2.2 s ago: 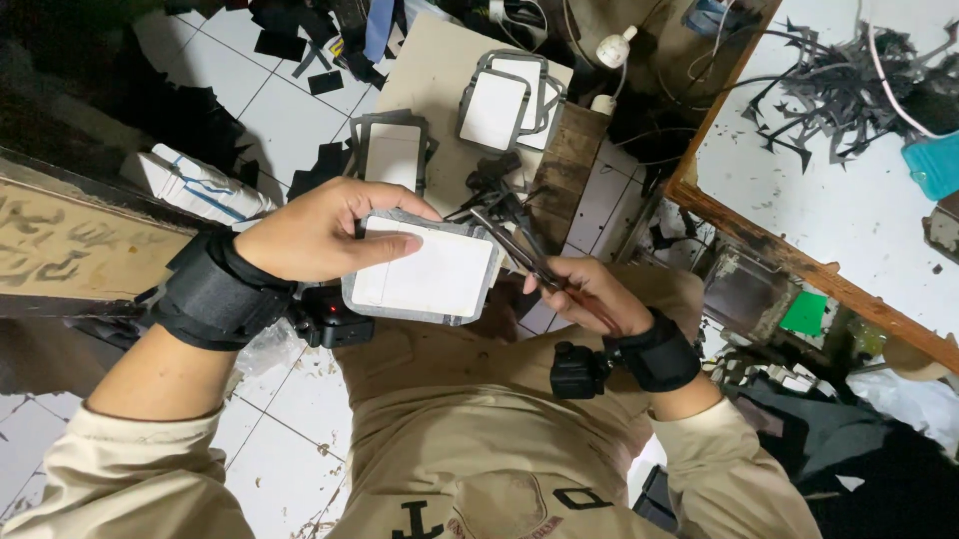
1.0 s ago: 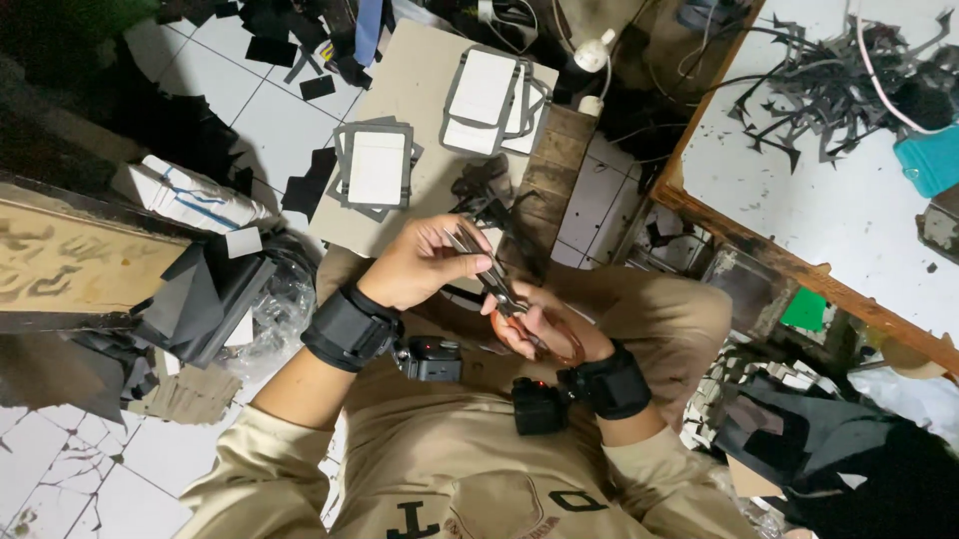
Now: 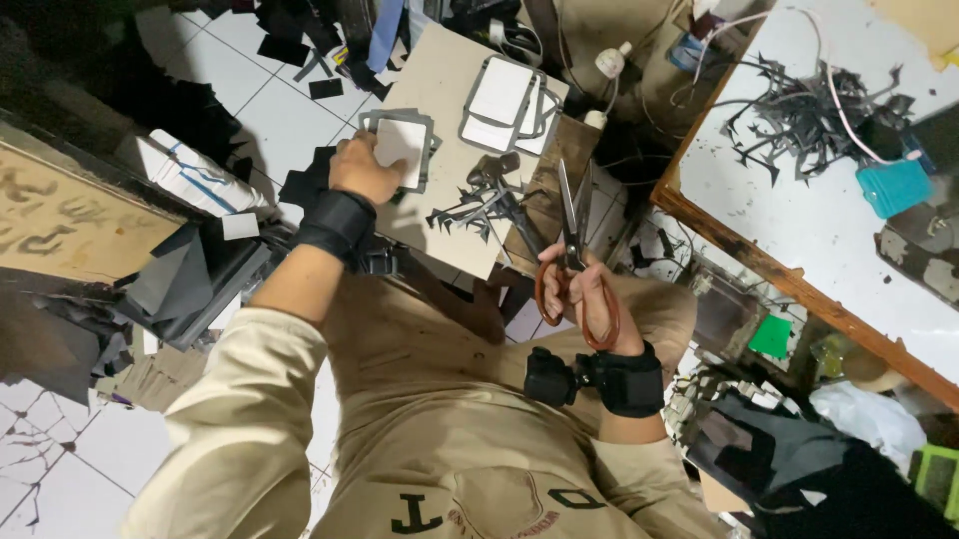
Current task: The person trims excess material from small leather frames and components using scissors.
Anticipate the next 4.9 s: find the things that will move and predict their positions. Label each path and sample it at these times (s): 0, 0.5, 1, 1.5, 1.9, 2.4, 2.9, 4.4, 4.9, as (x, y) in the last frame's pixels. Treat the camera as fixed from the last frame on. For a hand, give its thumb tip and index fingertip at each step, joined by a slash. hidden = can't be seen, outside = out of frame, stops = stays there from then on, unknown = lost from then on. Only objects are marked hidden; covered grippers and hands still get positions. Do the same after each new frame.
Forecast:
scissors with orange handles: (572, 252) (548, 250) (537, 246) (534, 249) (544, 226) (525, 229) (535, 225) (507, 253) (513, 251)
white card with grey leather border: (400, 151) (398, 154) (396, 160) (397, 152) (446, 158) (478, 191) (475, 193) (430, 186) (446, 201)
left hand: (406, 161)/(375, 136) (416, 184)/(351, 147) (408, 190)/(346, 160) (414, 196)/(350, 158) (420, 182)/(400, 167) (438, 219)/(424, 202) (437, 224)/(424, 203) (405, 174)/(383, 152) (423, 195)/(408, 164)
right hand: (598, 266)/(543, 257) (565, 265)/(520, 259) (551, 260)/(515, 257) (543, 262)/(512, 258) (547, 233)/(516, 223) (519, 238)/(506, 193) (534, 243)/(507, 225) (525, 279)/(475, 264) (511, 267)/(487, 252)

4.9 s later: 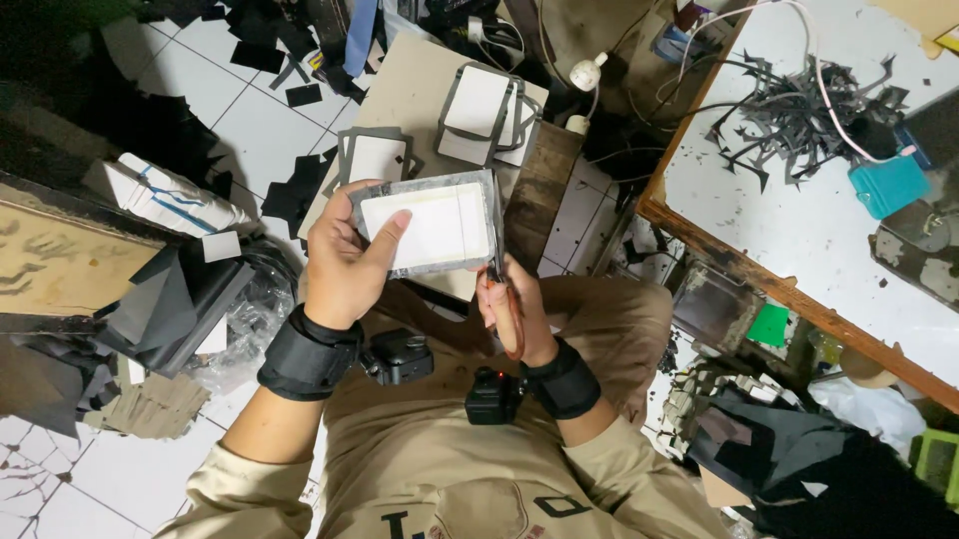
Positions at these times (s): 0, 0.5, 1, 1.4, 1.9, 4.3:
scissors with orange handles: (498, 269) (495, 275) (501, 263) (499, 264) (506, 270) (516, 258)
white card with grey leather border: (427, 225) (409, 220) (429, 242) (424, 239) (420, 222) (391, 262)
left hand: (405, 218)/(388, 186) (388, 204)/(372, 178) (408, 225)/(401, 194) (405, 219)/(401, 192) (411, 205)/(415, 174) (297, 312)/(301, 282)
right hand: (495, 286)/(472, 270) (503, 296)/(464, 281) (506, 281)/(474, 253) (508, 282)/(477, 271) (512, 289)/(486, 284) (496, 286)/(474, 264)

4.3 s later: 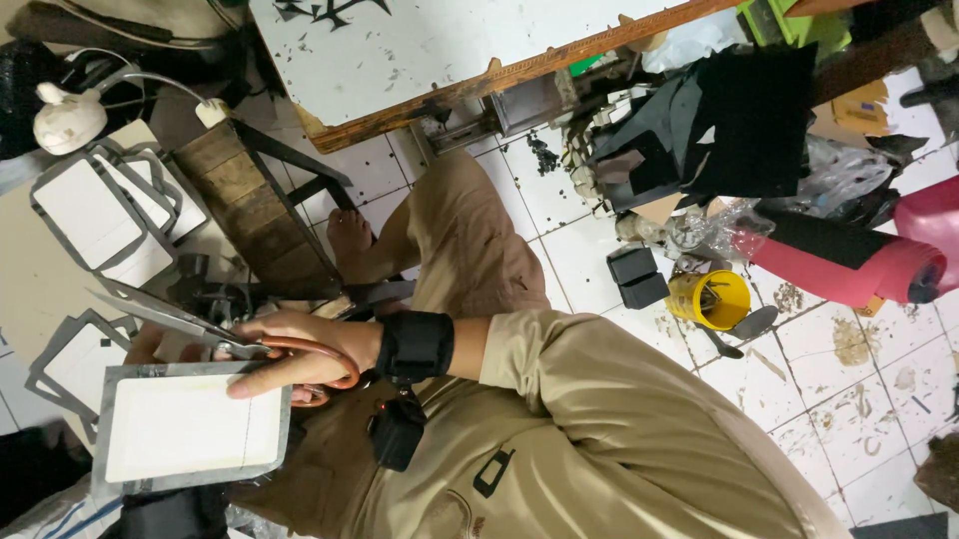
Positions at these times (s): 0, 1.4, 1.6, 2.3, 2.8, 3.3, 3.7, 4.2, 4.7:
scissors with orange handles: (240, 341) (239, 343) (238, 345) (248, 350) (250, 325) (229, 361) (242, 355) (246, 360) (265, 353)
white card with grey leather border: (195, 425) (191, 382) (179, 389) (127, 423) (205, 391) (169, 403) (168, 407) (129, 420) (122, 410)
left hand: (206, 513)/(184, 489) (150, 432)/(125, 411) (134, 441)/(110, 418) (64, 467)/(43, 441) (182, 431)/(137, 416) (133, 441)/(87, 432) (134, 445)/(82, 434) (76, 465)/(22, 448) (67, 442)/(24, 417)
right hand: (237, 396)/(218, 384) (238, 376)/(210, 335) (244, 372)/(237, 358) (256, 374)/(253, 372) (226, 369)/(225, 349) (233, 381)/(196, 356) (241, 385)/(213, 357) (252, 384)/(245, 378) (275, 373)/(274, 376)

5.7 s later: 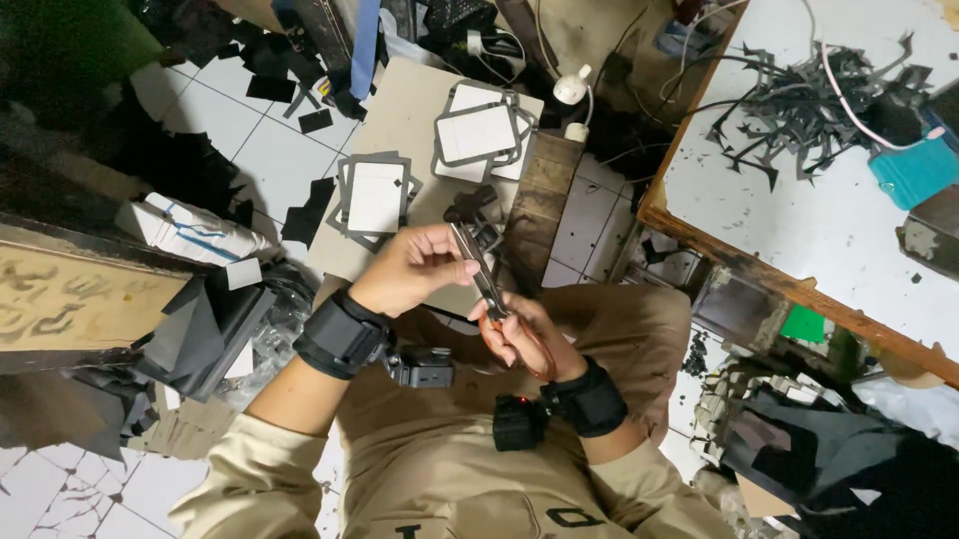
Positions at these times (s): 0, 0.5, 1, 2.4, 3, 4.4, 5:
scissors with orange handles: (494, 302) (498, 298) (528, 285) (509, 289) (520, 277) (539, 257) (556, 263)
white card with grey leather border: (375, 196) (375, 196) (375, 196) (360, 199) (330, 193) (487, 253) (508, 243)
left hand: (472, 268)/(476, 263) (424, 214)/(424, 209) (383, 207)/(378, 205) (392, 220)/(351, 200) (362, 213)/(357, 206) (506, 239)/(500, 234) (457, 235)/(455, 221)
right hand: (511, 318)/(476, 315) (519, 319)/(471, 316) (546, 309)/(500, 296) (522, 304)/(488, 296) (516, 288)/(497, 283) (502, 267)/(519, 244) (523, 260)/(539, 243)

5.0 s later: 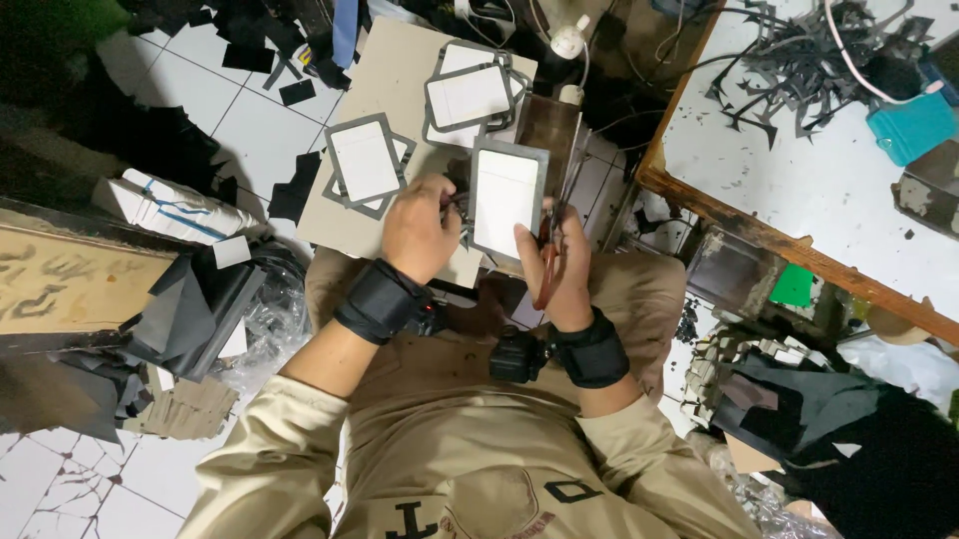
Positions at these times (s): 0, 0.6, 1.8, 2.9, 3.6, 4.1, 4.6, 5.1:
scissors with orange handles: (551, 232) (554, 222) (511, 235) (471, 271) (483, 262) (486, 255) (483, 263) (491, 252)
white card with grey leather border: (505, 201) (475, 182) (430, 200) (376, 196) (394, 213) (405, 230) (402, 229) (418, 247)
left hand: (450, 207)/(447, 192) (455, 216)/(448, 200) (399, 226)/(394, 211) (358, 190)/(313, 141) (376, 205)/(338, 156) (384, 224)/(358, 168) (383, 223)/(356, 171) (401, 239)/(383, 184)
right hand: (517, 230)/(534, 212) (530, 236)/(526, 210) (512, 255)/(487, 238) (478, 289)/(441, 277) (480, 278)/(459, 269) (495, 277)/(456, 245) (468, 281)/(461, 254) (484, 267)/(464, 235)

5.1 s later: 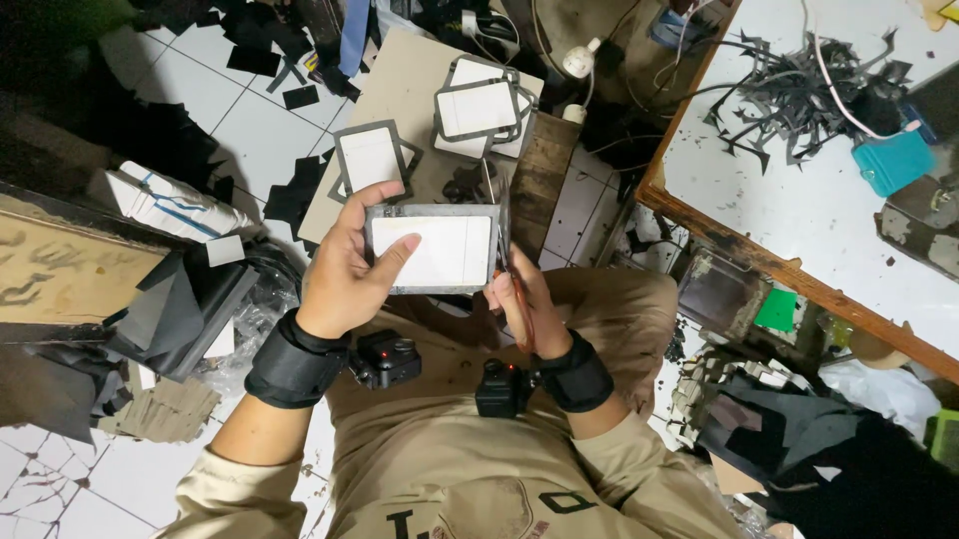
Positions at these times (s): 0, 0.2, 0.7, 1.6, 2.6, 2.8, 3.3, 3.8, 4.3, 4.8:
scissors with orange handles: (503, 259) (503, 259) (501, 263) (484, 237) (477, 247) (482, 247) (485, 262) (484, 253) (487, 258) (504, 266)
white card with grey leather border: (433, 250) (427, 248) (410, 207) (410, 231) (417, 248) (418, 246) (390, 219) (405, 254) (408, 256) (409, 264)
left hand: (416, 242)/(401, 187) (407, 237)/(393, 177) (398, 189)/(386, 151) (397, 232)/(385, 202) (404, 239)/(394, 198) (405, 238)/(395, 192) (383, 203)/(372, 163) (416, 236)/(432, 203) (424, 240)/(439, 205) (425, 248)/(450, 215)
right hand: (496, 273)/(476, 241) (503, 278)/(482, 263) (504, 283)/(480, 275) (456, 259)/(453, 248) (470, 269)/(456, 228) (477, 272)/(457, 258) (488, 280)/(466, 274) (490, 267)/(459, 261) (484, 278)/(460, 254) (512, 288)/(487, 275)

